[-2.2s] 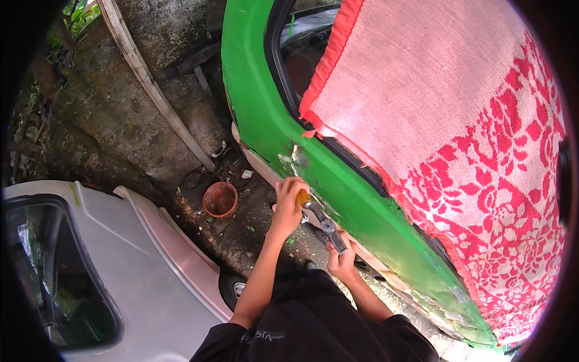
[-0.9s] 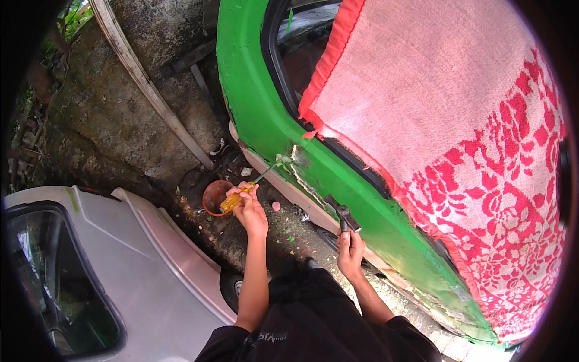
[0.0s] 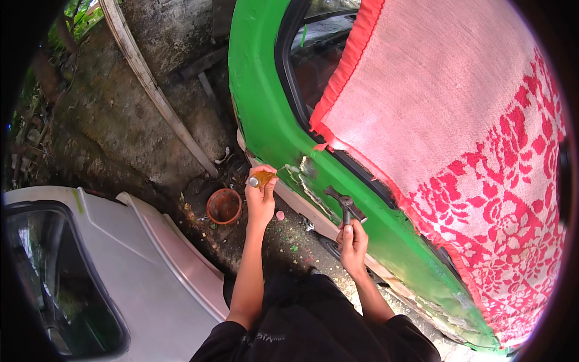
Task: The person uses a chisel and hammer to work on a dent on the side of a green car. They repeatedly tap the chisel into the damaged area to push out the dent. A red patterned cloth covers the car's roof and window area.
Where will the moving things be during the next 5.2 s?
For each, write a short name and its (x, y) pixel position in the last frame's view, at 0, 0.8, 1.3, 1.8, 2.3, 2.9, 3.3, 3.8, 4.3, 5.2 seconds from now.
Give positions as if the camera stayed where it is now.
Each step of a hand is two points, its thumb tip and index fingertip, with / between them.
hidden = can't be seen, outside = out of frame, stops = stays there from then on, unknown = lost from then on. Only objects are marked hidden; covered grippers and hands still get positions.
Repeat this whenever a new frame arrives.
chisel with amber handle: (267, 176) (279, 160) (275, 156) (275, 155) (274, 154) (276, 155) (276, 156) (275, 153) (271, 150) (256, 160)
metal hammer: (346, 212) (290, 164) (289, 154) (283, 161) (281, 164) (286, 148) (285, 149) (276, 139) (272, 138) (287, 132)
left hand: (274, 177)/(271, 171) (287, 162)/(286, 151) (286, 157)/(283, 144) (282, 163)/(281, 150) (282, 159)/(280, 153) (287, 161)/(281, 150) (287, 159)/(280, 146) (286, 152)/(280, 143) (282, 151)/(274, 144) (268, 161)/(263, 155)
right hand: (346, 225)/(339, 229) (298, 173)/(310, 178) (299, 164)/(309, 165) (292, 172)/(304, 174) (287, 175)/(298, 175) (295, 157)/(307, 160) (296, 155)/(307, 160) (284, 145)/(294, 150) (282, 142)/(294, 148) (294, 138)/(304, 146)

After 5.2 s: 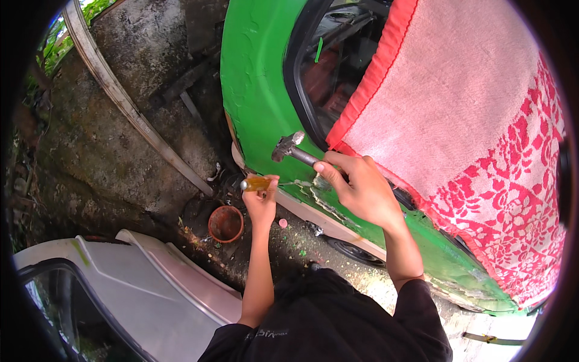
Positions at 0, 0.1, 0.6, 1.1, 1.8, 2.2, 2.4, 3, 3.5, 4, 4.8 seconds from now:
chisel with amber handle: (264, 184) (252, 192) (254, 179) (268, 176) (271, 174) (271, 168) (270, 169) (267, 170) (268, 166) (271, 164) (276, 162)
metal hammer: (308, 158) (309, 165) (324, 175) (278, 172) (268, 165) (272, 158) (268, 160) (264, 155) (271, 145) (271, 149) (276, 142)
left hand: (277, 182)/(270, 177) (266, 187)/(257, 184) (263, 175)/(255, 174) (278, 175)/(272, 168) (281, 171)/(278, 164) (280, 167)/(275, 163) (280, 167)/(274, 164) (276, 166)/(270, 162) (277, 165)/(271, 161) (280, 162)/(275, 157) (288, 164)/(282, 158)
right hand: (319, 166)/(326, 171) (322, 174)/(327, 180) (334, 184)/(338, 193) (293, 180)/(307, 181) (282, 170)/(295, 172) (287, 160)/(295, 164) (280, 163)/(287, 165) (277, 160)/(286, 164) (282, 151)/(294, 158) (282, 156)/(290, 162) (290, 152)/(301, 158)

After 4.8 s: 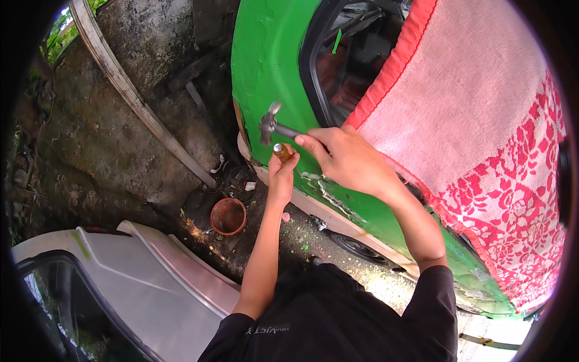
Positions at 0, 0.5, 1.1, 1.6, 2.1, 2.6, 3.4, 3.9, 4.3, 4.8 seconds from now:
chisel with amber handle: (286, 155) (289, 155) (282, 187) (288, 187) (302, 200) (345, 216) (345, 213) (345, 210) (348, 213) (341, 202)
metal hammer: (290, 133) (296, 136) (319, 153) (351, 181) (351, 192) (385, 244) (386, 246) (379, 233) (388, 235) (389, 226)
left hand: (298, 156)/(292, 151) (299, 158)/(293, 154) (297, 190)/(288, 188) (304, 184)/(294, 190) (316, 197)/(305, 204) (351, 216)/(344, 213) (348, 212)/(345, 210) (348, 210)/(345, 208) (352, 212)/(347, 211) (348, 201)/(338, 200)
right hand: (304, 144)/(315, 150) (309, 141)/(318, 151) (331, 161)/(340, 173) (359, 192)/(361, 211) (358, 201)/(359, 220) (384, 249)/(372, 256) (381, 247)/(368, 259) (375, 240)/(369, 250) (388, 241)/(377, 253) (386, 234)/(381, 242)

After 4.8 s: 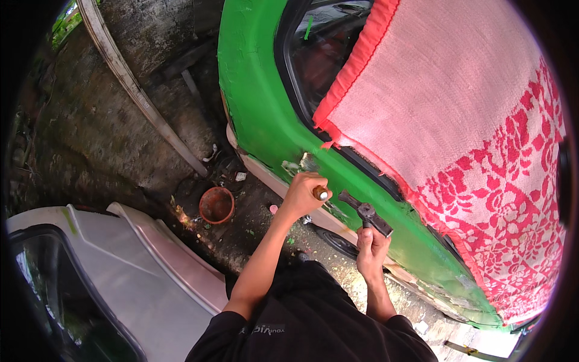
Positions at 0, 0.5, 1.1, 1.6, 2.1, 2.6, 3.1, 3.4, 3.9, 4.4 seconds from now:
metal hammer: (366, 220) (345, 205) (370, 215) (365, 227) (372, 231) (366, 229) (362, 220) (360, 221) (363, 220) (362, 216)
right hand: (362, 228)/(357, 237) (346, 217)/(349, 226) (368, 223)/(358, 237) (358, 230)/(351, 239) (362, 229)/(351, 243) (364, 234)/(349, 242) (360, 226)/(350, 240) (358, 228)/(350, 243) (362, 228)/(352, 243) (353, 217)/(350, 235)

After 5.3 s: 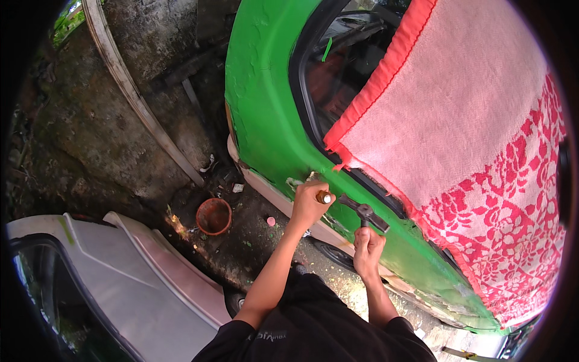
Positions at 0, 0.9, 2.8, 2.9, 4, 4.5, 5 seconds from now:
chisel with amber handle: (322, 196) (324, 195) (251, 224) (252, 224) (302, 229) (325, 215) (327, 217)
metal hammer: (365, 219) (360, 207) (339, 223) (340, 224) (340, 231) (350, 238) (371, 255)
left hand: (332, 196)/(320, 196) (333, 198)/(324, 198) (259, 209)/(251, 222) (262, 209)/(254, 222) (318, 225)/(304, 225) (334, 212)/(324, 214) (333, 214)/(325, 215)
right hand: (359, 225)/(357, 241) (362, 215)/(358, 234) (344, 227)/(335, 246) (343, 227)/(333, 245) (341, 236)/(336, 249) (351, 246)/(347, 252) (361, 258)/(352, 257)

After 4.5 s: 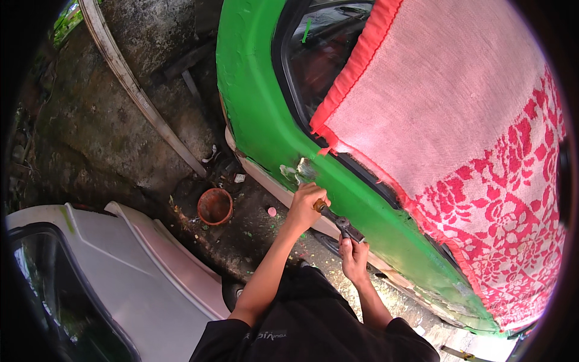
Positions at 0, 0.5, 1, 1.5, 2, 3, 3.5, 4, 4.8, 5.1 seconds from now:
chisel with amber handle: (318, 205) (321, 207) (316, 204) (315, 205) (315, 207) (278, 214) (301, 218) stops
metal hammer: (344, 229) (366, 248) (358, 235) (348, 229) (340, 231) (346, 239) (340, 252) (336, 251) (338, 259) (333, 249)
left hand: (327, 202)/(317, 203) (327, 204)/(318, 204) (321, 203)/(319, 203) (321, 205)/(316, 203) (319, 206)/(315, 205) (291, 204)/(281, 210) (311, 218)/(304, 216) (311, 219)/(305, 216) (312, 215)/(300, 212) (313, 216)/(301, 213)
right hand: (345, 238)/(340, 244) (355, 250)/(346, 249) (351, 240)/(343, 244) (347, 239)/(340, 242) (339, 241)/(337, 244) (345, 245)/(340, 257) (335, 253)/(333, 256) (329, 252)/(328, 254) (331, 257)/(332, 259) (328, 253)/(329, 256)

